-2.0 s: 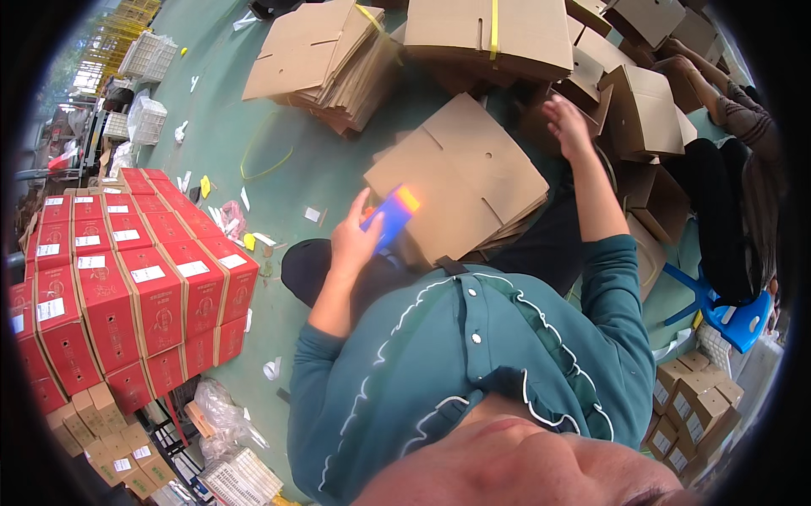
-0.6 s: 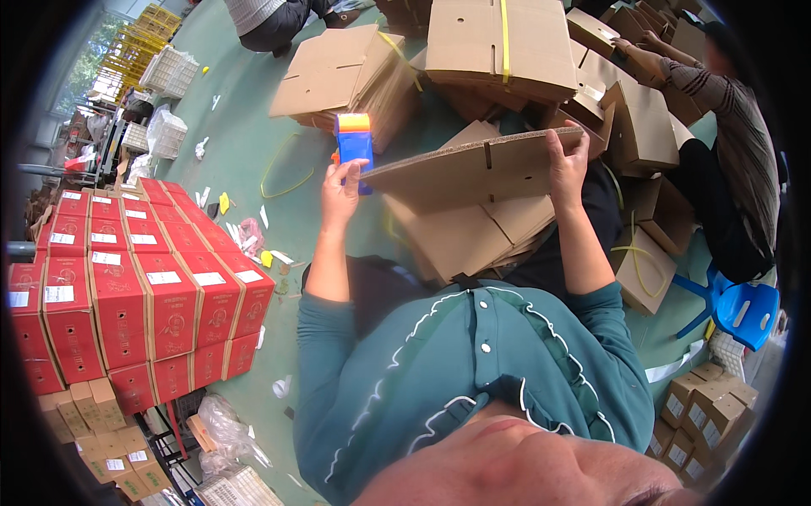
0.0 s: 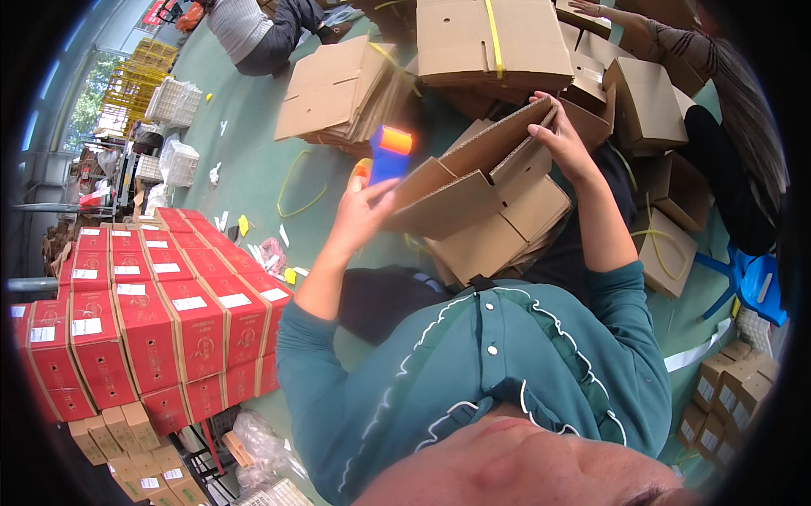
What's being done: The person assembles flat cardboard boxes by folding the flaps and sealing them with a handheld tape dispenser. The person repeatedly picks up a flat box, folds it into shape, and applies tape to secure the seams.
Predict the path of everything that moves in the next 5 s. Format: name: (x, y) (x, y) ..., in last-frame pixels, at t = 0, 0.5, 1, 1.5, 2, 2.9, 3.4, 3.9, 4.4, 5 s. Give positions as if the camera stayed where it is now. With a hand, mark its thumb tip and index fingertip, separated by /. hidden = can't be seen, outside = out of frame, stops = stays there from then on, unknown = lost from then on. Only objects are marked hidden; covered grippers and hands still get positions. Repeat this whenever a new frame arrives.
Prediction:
blue and orange tape dispenser: (387, 158) (405, 197) (398, 176) (409, 189) (415, 184) (408, 181) (411, 181) (419, 178) (415, 196) (409, 193)
brown cardboard box: (469, 175) (484, 215) (491, 226) (496, 233) (492, 226) (481, 217) (489, 224) stops
left hand: (399, 201)/(396, 180) (434, 232)/(415, 231) (460, 223)/(414, 177) (462, 237)/(439, 200) (434, 226)/(427, 192) (450, 211)/(428, 185) (452, 209)/(433, 185) (459, 211)/(437, 188) (457, 234)/(426, 201) (416, 213)/(416, 207)
right hand: (530, 126)/(533, 94) (535, 184)/(520, 121) (506, 212)/(531, 139) (551, 196)/(546, 203) (543, 221)/(509, 217) (507, 224)/(491, 185) (516, 237)/(502, 189) (516, 231)/(506, 198) (519, 206)/(536, 154) (523, 211)/(532, 163)

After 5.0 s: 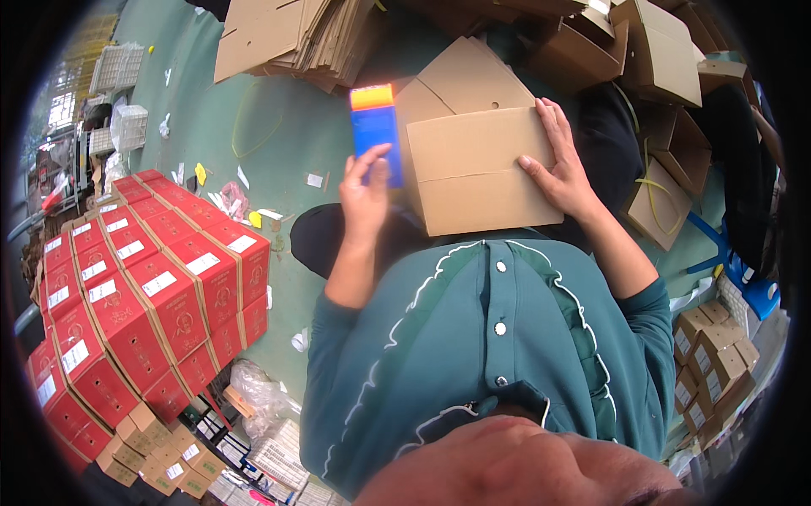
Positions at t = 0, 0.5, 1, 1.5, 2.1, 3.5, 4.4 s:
blue and orange tape dispenser: (376, 133) (436, 165) (436, 180) (458, 163) (458, 182) (489, 218) (330, 213)
brown cardboard box: (484, 172) (481, 185) (486, 181) (486, 181) (486, 181) (486, 181) (474, 190)
left hand: (387, 159)/(385, 148) (387, 157)/(404, 144) (400, 178)/(405, 160) (429, 162)/(432, 138) (432, 180)/(439, 148) (463, 205)/(482, 184) (317, 212)/(323, 192)
right hand: (522, 159)/(537, 102) (483, 152)/(485, 90) (509, 117)/(495, 110) (499, 120)/(495, 128) (544, 96)/(542, 107) (512, 101)/(508, 128) (429, 173)/(423, 159)

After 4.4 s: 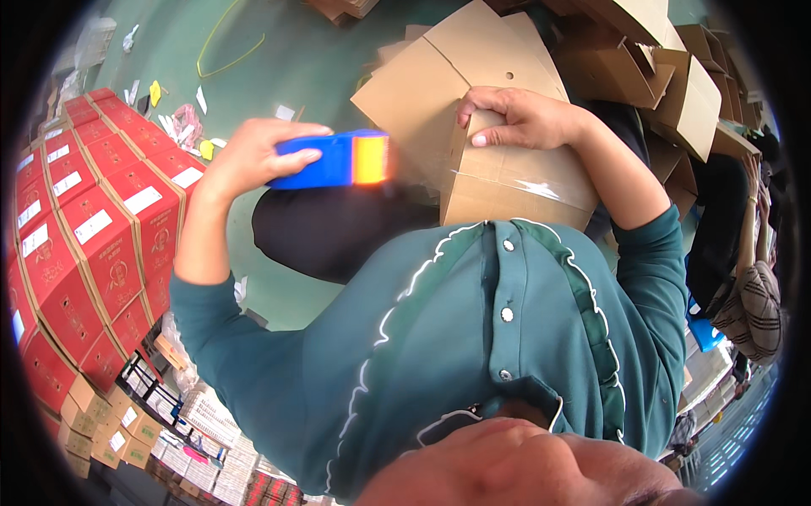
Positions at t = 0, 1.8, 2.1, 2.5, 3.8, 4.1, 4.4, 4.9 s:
blue and orange tape dispenser: (332, 161) (372, 137) (400, 141) (351, 92) (456, 164) (429, 159) (439, 135) (409, 52)
brown cardboard box: (450, 82) (450, 82) (450, 82) (461, 88) (499, 111) (489, 120) (490, 120) (484, 87)
left hand: (317, 158)/(325, 132) (363, 136)/(344, 81) (397, 136)/(379, 82) (368, 108)/(359, 81) (456, 238)/(447, 180) (433, 210)/(432, 161) (452, 196)/(441, 176) (452, 97)/(420, 74)

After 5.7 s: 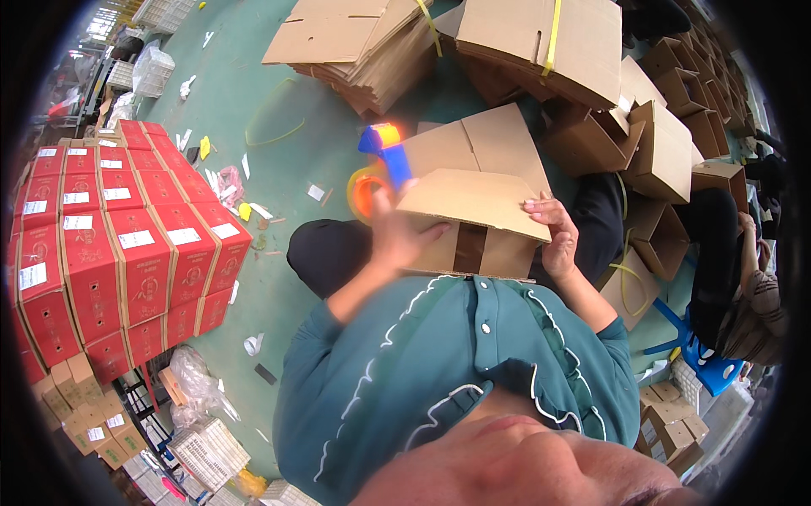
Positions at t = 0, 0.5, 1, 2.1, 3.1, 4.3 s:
blue and orange tape dispenser: (383, 166) (396, 155) (386, 158) (386, 150) (387, 180) (409, 188)
brown cardboard box: (471, 223) (472, 213) (457, 211) (476, 206) (480, 210) (470, 214)
left hand: (440, 227)/(417, 183) (430, 230)/(417, 175) (427, 192)/(409, 165) (431, 188)/(402, 158) (447, 229)/(414, 188) (358, 188)/(375, 164)
right hand: (554, 236)/(533, 219) (530, 241)/(496, 214) (504, 227)/(483, 204) (497, 220)/(514, 161) (520, 185)/(525, 155) (473, 171)/(479, 137)

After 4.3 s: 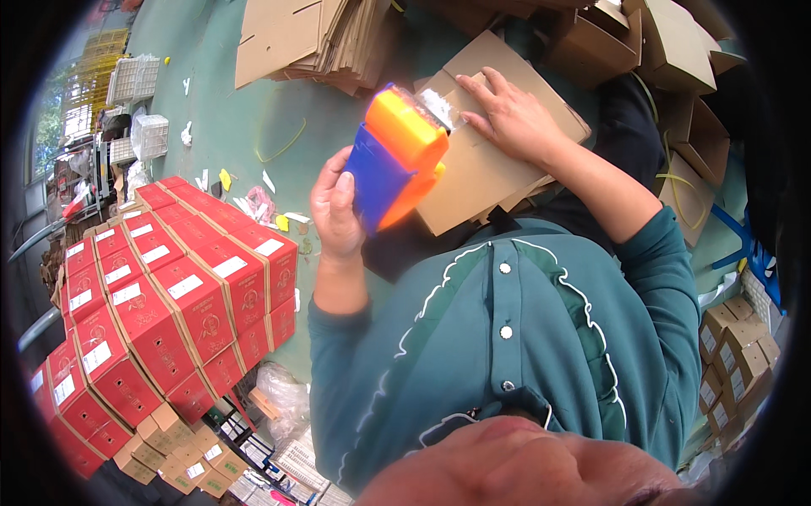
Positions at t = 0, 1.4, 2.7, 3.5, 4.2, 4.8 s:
blue and orange tape dispenser: (395, 158) (452, 153) (460, 164) (469, 162) (352, 248) (398, 225)
brown cardboard box: (475, 162) (525, 166) (525, 166) (490, 177) (459, 169) (461, 160)
left hand: (341, 178)/(353, 146) (419, 154)/(418, 127) (434, 156)/(438, 133) (446, 154)/(452, 135) (336, 248)/(341, 230) (403, 185)/(397, 150)
right hand: (469, 114)/(462, 77) (489, 100)/(485, 115) (522, 77)/(529, 71) (468, 85)/(449, 74) (474, 81)/(473, 83) (481, 74)/(476, 64)

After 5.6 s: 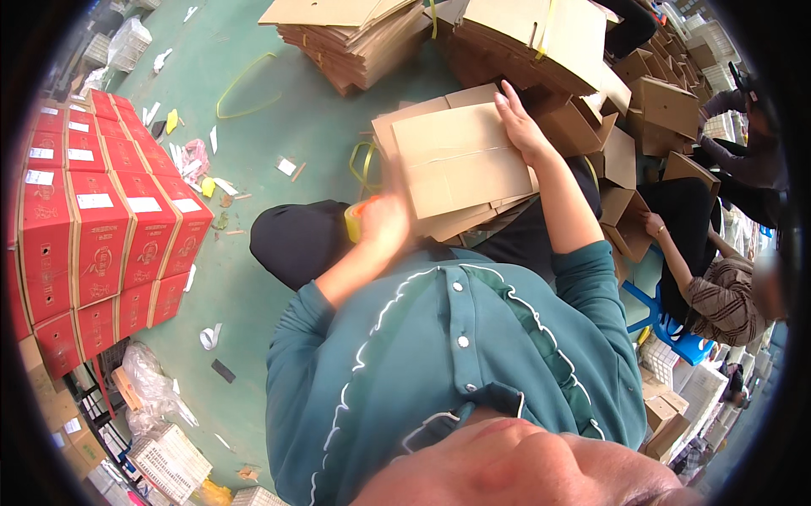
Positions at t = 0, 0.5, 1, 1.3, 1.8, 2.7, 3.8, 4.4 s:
blue and orange tape dispenser: (359, 216) (397, 222) (429, 220) (430, 195) (379, 175) (413, 155) (407, 128) (415, 130)
brown cardboard box: (461, 158) (453, 155) (629, 112) (649, 90) (663, 86) hidden hidden hidden
brown cardboard box: (424, 108) (424, 108) (424, 108) (424, 108) (446, 156) (482, 155) (477, 171) (483, 171)
left hand: (397, 205)/(391, 161) (417, 200)/(419, 184) (428, 217)/(443, 191) (426, 193)/(428, 171) (381, 168)/(365, 149) (417, 203)/(412, 159) (420, 163)/(417, 140) (461, 184)/(422, 131)
right hand: (498, 94)/(500, 86) (497, 158)/(478, 161) (670, 166)/(652, 151) (688, 122)/(681, 117) (499, 135)/(519, 129) (556, 112)/(554, 93) (551, 159)/(557, 104) (490, 182)/(562, 132)

